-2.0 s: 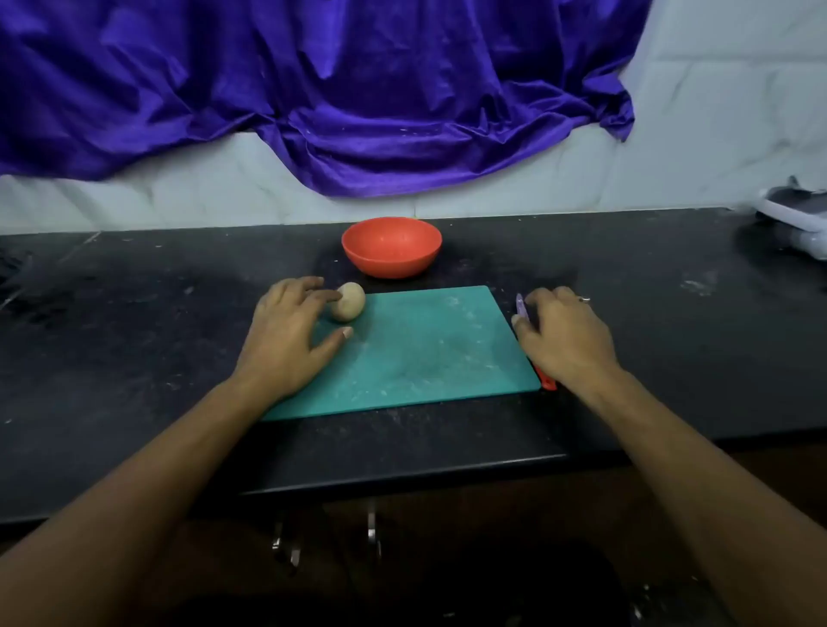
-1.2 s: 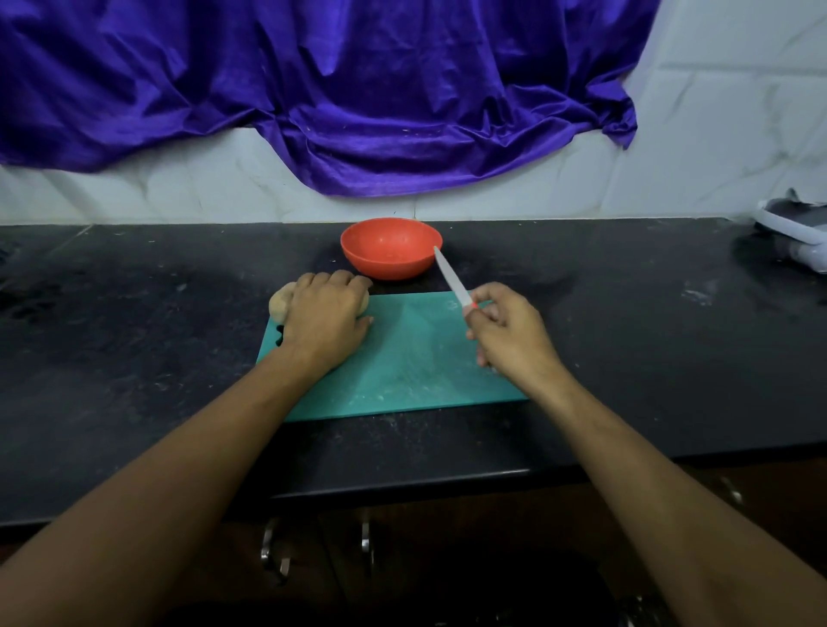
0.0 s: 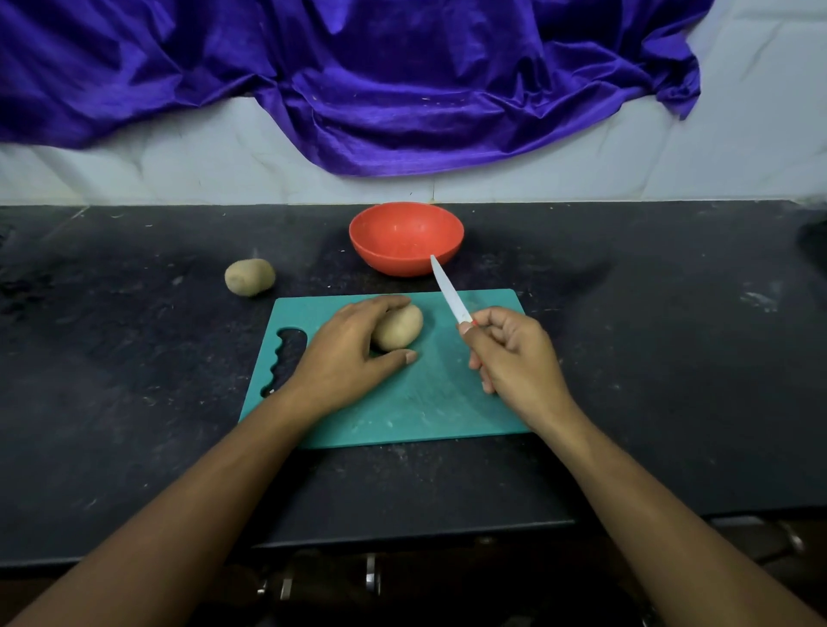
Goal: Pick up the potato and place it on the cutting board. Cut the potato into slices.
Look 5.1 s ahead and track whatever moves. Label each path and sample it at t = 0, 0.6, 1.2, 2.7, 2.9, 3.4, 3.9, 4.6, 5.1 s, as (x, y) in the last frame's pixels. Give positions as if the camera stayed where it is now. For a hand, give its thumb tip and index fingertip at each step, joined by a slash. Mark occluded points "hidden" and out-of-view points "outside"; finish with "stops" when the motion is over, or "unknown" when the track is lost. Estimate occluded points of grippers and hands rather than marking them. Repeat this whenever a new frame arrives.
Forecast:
pale oval potato: (398, 326) (397, 326) (395, 331) (395, 331) (395, 331) (404, 328) (409, 327) (409, 327) (416, 334)
brownish oval potato: (249, 277) (249, 277) (249, 277) (313, 309) stops
red-handled knife: (467, 324) (464, 331) (460, 323) (454, 331) (454, 331) (468, 321) (476, 316) (471, 319) (468, 344)
left hand: (417, 352)/(406, 299) (407, 349)/(401, 301) (332, 312)/(332, 288) (332, 334)/(314, 279) (331, 332)/(310, 275) (422, 349)/(413, 305) (416, 347)/(414, 301) (422, 349)/(409, 300) (428, 359)/(420, 311)
right hand: (466, 322)/(463, 336) (462, 327)/(460, 341) (459, 323)/(456, 334) (448, 327)/(448, 341) (449, 328)/(447, 342) (465, 320)/(461, 327) (476, 314)/(469, 320) (471, 320)/(462, 318) (472, 345)/(448, 317)

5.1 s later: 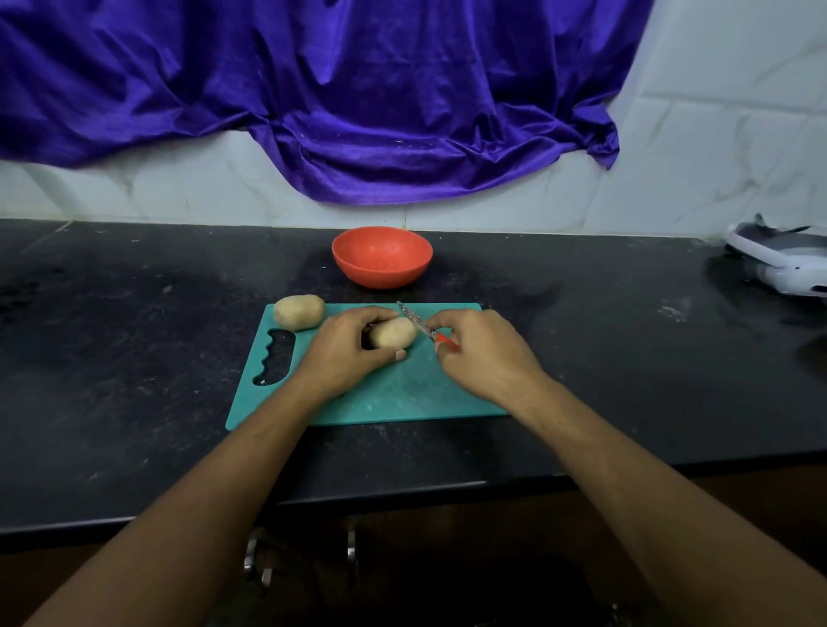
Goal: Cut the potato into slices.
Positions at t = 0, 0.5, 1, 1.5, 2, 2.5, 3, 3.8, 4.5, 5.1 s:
red-handled knife: (438, 337) (434, 327) (422, 318) (421, 322) (419, 334) (442, 359) (449, 324) (404, 318) (426, 360) (438, 327)
right hand: (442, 338)/(421, 316) (440, 330)/(416, 312) (434, 318)/(417, 316) (433, 325)/(440, 334) (435, 342)/(433, 341) (443, 357)/(457, 385) (455, 324)/(458, 348) (412, 335)/(419, 329) (437, 369)/(439, 372) (445, 326)/(454, 353)

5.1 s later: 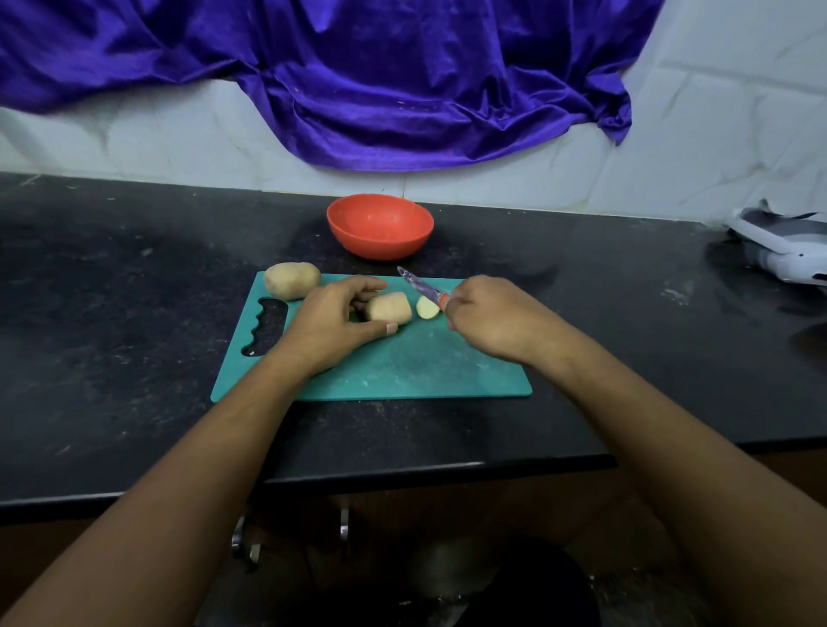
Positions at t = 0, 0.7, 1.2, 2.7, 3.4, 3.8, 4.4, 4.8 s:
red-handled knife: (442, 300) (406, 293) (413, 323) (419, 302) (415, 333) (436, 332) (430, 299) (417, 305)
left hand: (395, 328)/(386, 286) (397, 331)/(388, 300) (395, 329)/(386, 296) (399, 331)/(381, 306) stops
right hand: (449, 299)/(458, 328) (418, 307)/(424, 309) (425, 339)/(423, 333) (428, 309)/(442, 314) (428, 351)/(427, 346) (435, 327)/(448, 355) (436, 300)/(456, 321) (429, 311)/(440, 320)

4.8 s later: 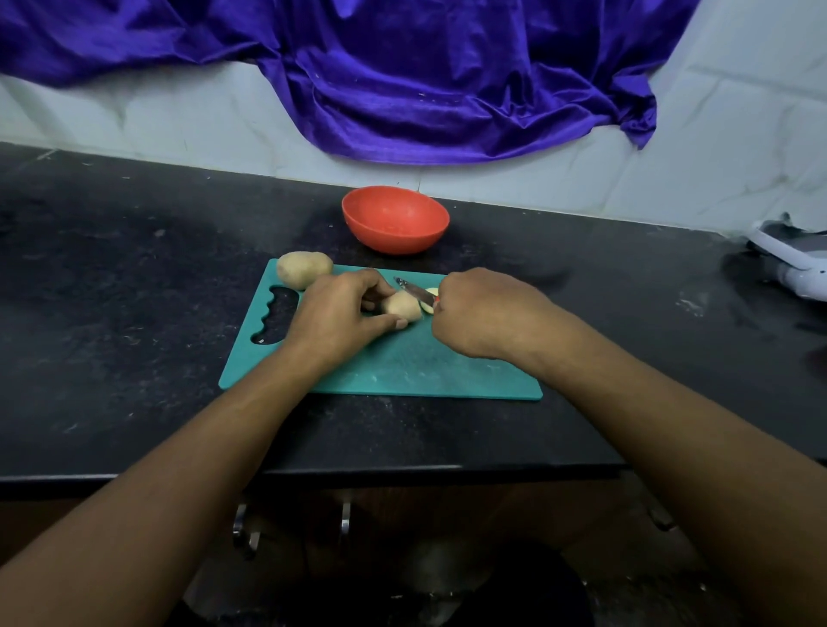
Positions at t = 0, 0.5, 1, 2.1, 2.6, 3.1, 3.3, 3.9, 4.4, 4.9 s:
red-handled knife: (432, 301) (399, 286) (448, 334) (442, 311) (422, 300) (422, 321) (426, 328) (435, 335) (456, 347) (458, 307)
right hand: (444, 309)/(455, 318) (425, 325)/(423, 324) (446, 330)/(460, 360) (449, 314)/(461, 329) (434, 318)/(437, 320) (431, 345)/(431, 347) (436, 345)/(435, 352) (441, 344)/(445, 356) (454, 346)/(472, 372) (461, 310)/(471, 342)

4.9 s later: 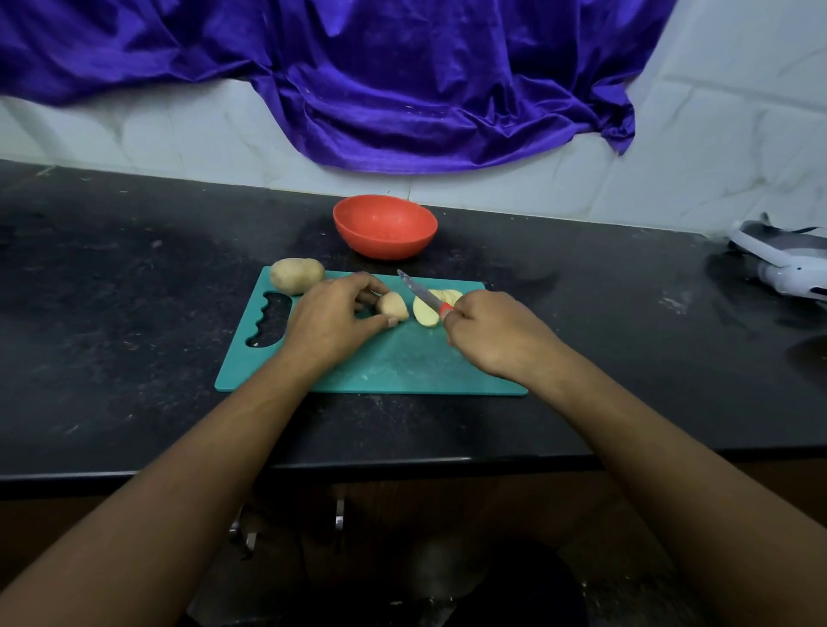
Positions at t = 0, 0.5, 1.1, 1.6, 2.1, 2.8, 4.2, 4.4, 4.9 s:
red-handled knife: (443, 308) (426, 309) (406, 297) (426, 332) (444, 317) (425, 309) (442, 294) (445, 298) (437, 302)
left hand: (396, 321)/(386, 294) (396, 320)/(386, 295) (399, 320)/(387, 301) (397, 316)/(389, 298) (401, 318)/(389, 297) (398, 317)/(386, 300) (408, 296)/(391, 294) (399, 287)/(385, 304) (371, 280)/(380, 270)
right hand: (446, 310)/(456, 341) (434, 313)/(449, 326) (423, 313)/(425, 318) (435, 343)/(437, 354) (446, 316)/(460, 348) (431, 308)/(449, 329) (449, 293)/(465, 325) (450, 296)/(467, 328) (442, 301)/(457, 329)

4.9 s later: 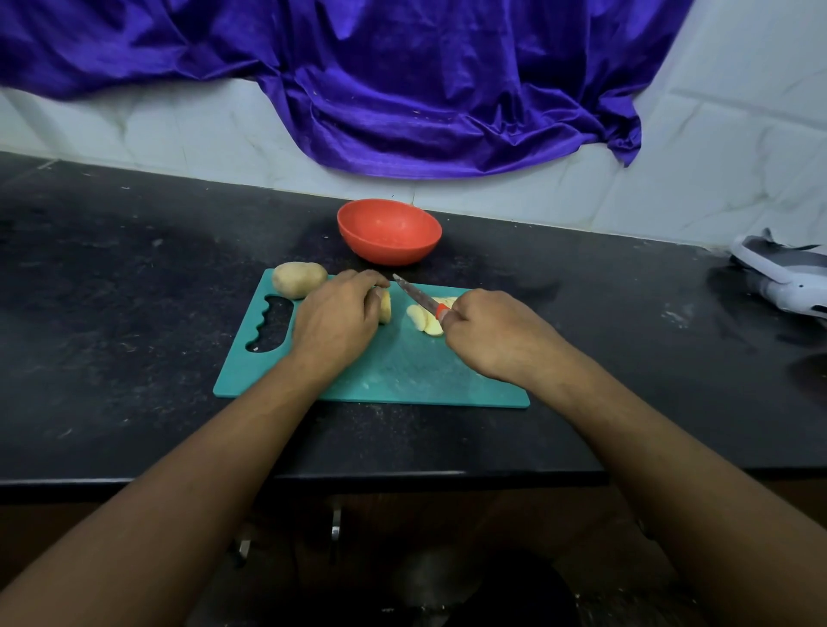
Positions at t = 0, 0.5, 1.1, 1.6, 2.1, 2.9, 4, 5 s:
red-handled knife: (441, 312) (433, 315) (415, 314) (404, 309) (401, 314) (406, 337) (408, 320) (391, 308)
left hand: (375, 286)/(383, 276) (390, 310)/(383, 296) (393, 316)/(377, 295) (389, 318)/(378, 297) (391, 319)/(377, 292) (388, 316)/(379, 295) stops
right hand: (446, 311)/(460, 339) (437, 313)/(451, 340) (421, 319)/(432, 335) (408, 322)/(413, 329) (407, 329)/(411, 330) (410, 346)/(416, 358) (410, 329)/(418, 346) (395, 321)/(401, 322)

